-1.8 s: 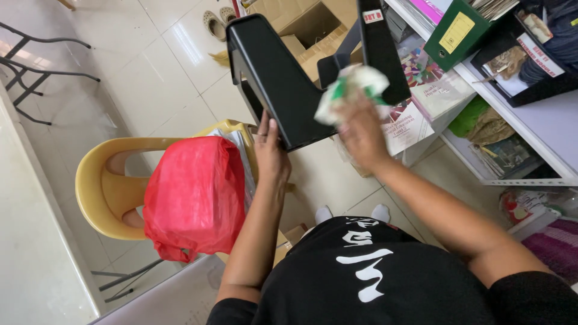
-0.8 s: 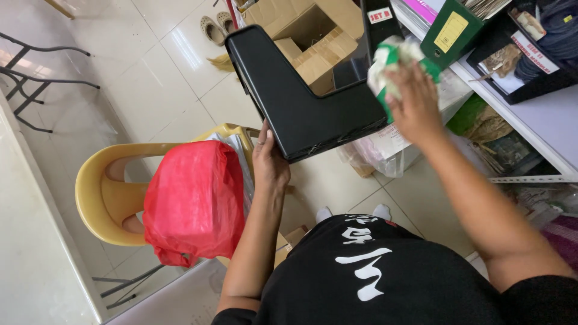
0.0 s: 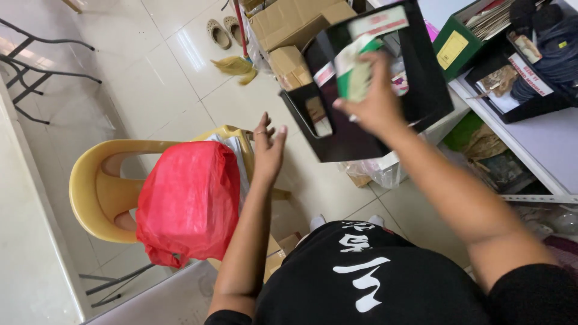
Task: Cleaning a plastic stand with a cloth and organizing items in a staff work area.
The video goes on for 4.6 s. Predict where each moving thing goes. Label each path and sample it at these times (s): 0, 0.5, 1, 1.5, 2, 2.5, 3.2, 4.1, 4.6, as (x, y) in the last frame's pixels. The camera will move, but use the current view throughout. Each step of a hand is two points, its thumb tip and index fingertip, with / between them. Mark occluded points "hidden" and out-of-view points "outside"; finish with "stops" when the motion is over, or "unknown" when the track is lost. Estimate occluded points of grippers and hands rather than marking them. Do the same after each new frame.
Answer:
black plastic file stand: (379, 86) (344, 120) (320, 149) (325, 143) (332, 128) (346, 73) (350, 84) (332, 143) (329, 158)
white and green cloth with red stripes: (356, 70) (307, 159) (353, 117) (362, 120) (387, 115) (395, 102) (410, 109) (341, 143) (398, 161)
left hand: (283, 129)/(265, 116) (285, 107)/(263, 93) (285, 136)/(283, 133) (284, 160)/(284, 155) (300, 169)/(298, 162) (305, 169)/(293, 139) (287, 152)/(274, 130) (272, 173)/(259, 150) (285, 169)/(274, 154)
right hand: (340, 103)/(364, 60) (325, 175)/(308, 162) (339, 145)/(355, 120) (361, 129)/(360, 110) (377, 88)/(374, 95) (379, 101)/(412, 82) (394, 112)/(422, 98) (337, 154)/(335, 147) (403, 189)/(393, 163)

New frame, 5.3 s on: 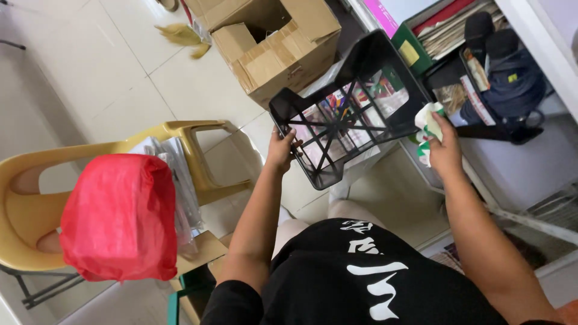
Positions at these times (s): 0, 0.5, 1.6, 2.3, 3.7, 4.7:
black plastic file stand: (350, 113) (345, 127) (345, 127) (345, 127) hidden hidden
white and green cloth with red stripes: (428, 128) (364, 98) (204, 148) (229, 118) (183, 165) (146, 239)
filled red bag: (120, 218) (120, 218) (120, 218) (170, 219) (167, 212) (154, 224)
left hand: (294, 131)/(287, 124) (291, 105)/(275, 87) (193, 153)/(203, 139) (184, 250)/(178, 270) (179, 248)/(187, 247) (174, 237)/(157, 236)
right hand: (433, 137)/(435, 113) (389, 101)/(369, 84) (205, 142)/(189, 131) (221, 111)/(222, 108) (173, 168)/(176, 163) (166, 252)/(143, 251)

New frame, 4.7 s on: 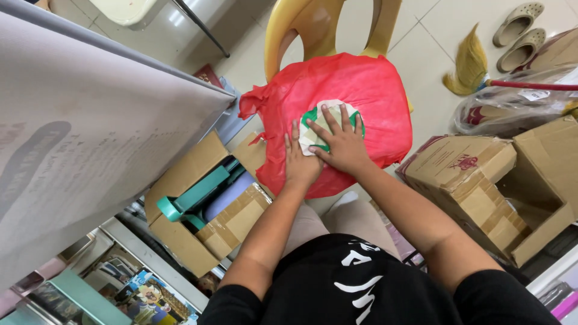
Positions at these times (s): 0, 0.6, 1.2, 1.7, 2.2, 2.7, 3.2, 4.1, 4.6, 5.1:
white and green cloth with red stripes: (325, 125) (392, 88) (393, 81) (446, 83) (425, 157) (425, 123) (343, 123) (397, 63) (374, 62) (374, 62)
filled red bag: (336, 122) (334, 124) (335, 127) (356, 107) (341, 125) (336, 131) (322, 139) (340, 141) (347, 142) (348, 123)
left hand: (323, 149)/(319, 125) (305, 137)/(285, 111) (284, 112)/(261, 115) (300, 96)/(289, 87) (265, 139)/(259, 122) (266, 158)/(257, 150) (321, 162)/(316, 127) (299, 190)/(268, 167) (282, 191)/(276, 184) (291, 156)/(288, 140)
right hand: (311, 151)/(308, 122) (394, 90)/(403, 84) (389, 86)/(393, 84) (445, 93)/(443, 85) (423, 159)/(427, 145) (416, 130)/(439, 122) (352, 143)/(345, 111) (408, 71)/(412, 58) (370, 103)/(375, 83) (284, 161)/(290, 119)

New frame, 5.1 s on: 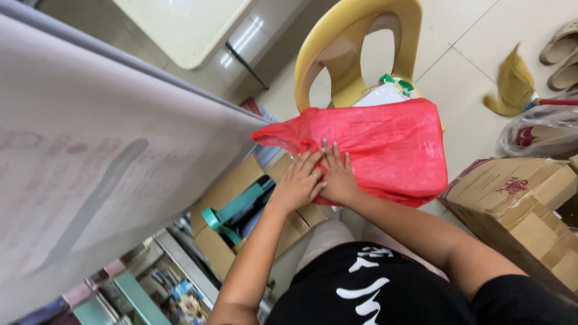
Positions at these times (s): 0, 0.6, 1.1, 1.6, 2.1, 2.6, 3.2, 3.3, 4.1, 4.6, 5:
filled red bag: (375, 152) (364, 158) (436, 163) (396, 145) (394, 152) (387, 141) (392, 138) (391, 141) (387, 146) (395, 136) (397, 141)
left hand: (323, 185)/(320, 170) (289, 169)/(286, 162) (418, 123)/(417, 87) (416, 64)/(431, 44) (413, 14)/outside outside outside outside (455, 50)/(464, 48) (428, 79)/(420, 58) (414, 63)/(421, 61)
right hand: (316, 189)/(320, 150) (324, 175)/(318, 165) (523, 120)/(509, 100) (471, 115)/(450, 111) (462, 113)/(444, 110) (545, 84)/(520, 84) (517, 70)/(519, 64) (522, 61)/(524, 57) (425, 69)/(422, 52) (473, 32)/(466, 23) (468, 53)/(489, 32)

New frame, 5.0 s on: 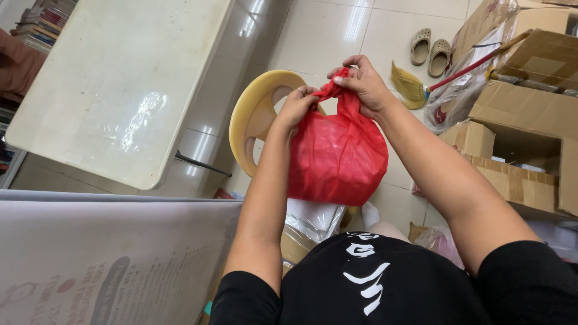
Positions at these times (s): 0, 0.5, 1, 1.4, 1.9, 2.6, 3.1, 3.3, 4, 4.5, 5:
left hand: (316, 97)/(321, 93) (303, 90)/(311, 86) (317, 100)/(320, 86) (316, 101)/(318, 95) (310, 92)/(309, 83) (323, 80)/(322, 76) (327, 87)/(326, 83) (343, 105)/(345, 95) (324, 110)/(326, 101) (327, 111)/(324, 95) (330, 108)/(334, 104)
right hand: (338, 79)/(344, 61) (336, 104)/(327, 95) (335, 109)/(323, 98) (337, 111)/(333, 105) (369, 125)/(365, 123) (349, 92)/(354, 90) (336, 109)/(333, 101) (339, 108)/(334, 102) (335, 118)/(329, 112) (335, 115)/(342, 106) (335, 109)/(345, 107)

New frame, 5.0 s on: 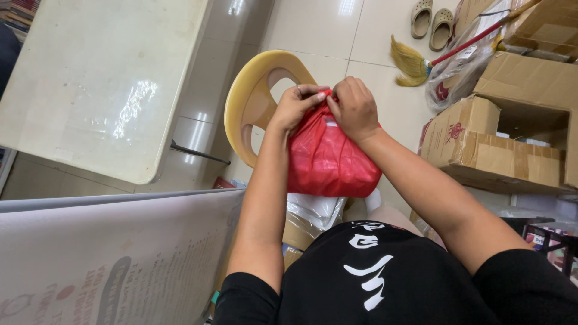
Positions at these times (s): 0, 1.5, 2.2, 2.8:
filled red bag: (331, 153) (324, 145) (317, 144) (414, 150)
left hand: (323, 95)/(327, 90) (241, 174)/(256, 118) (289, 170)/(274, 137) (347, 174)/(320, 113)
right hand: (328, 96)/(338, 93) (355, 188)/(355, 128) (342, 180)/(383, 123) (442, 219)/(531, 172)

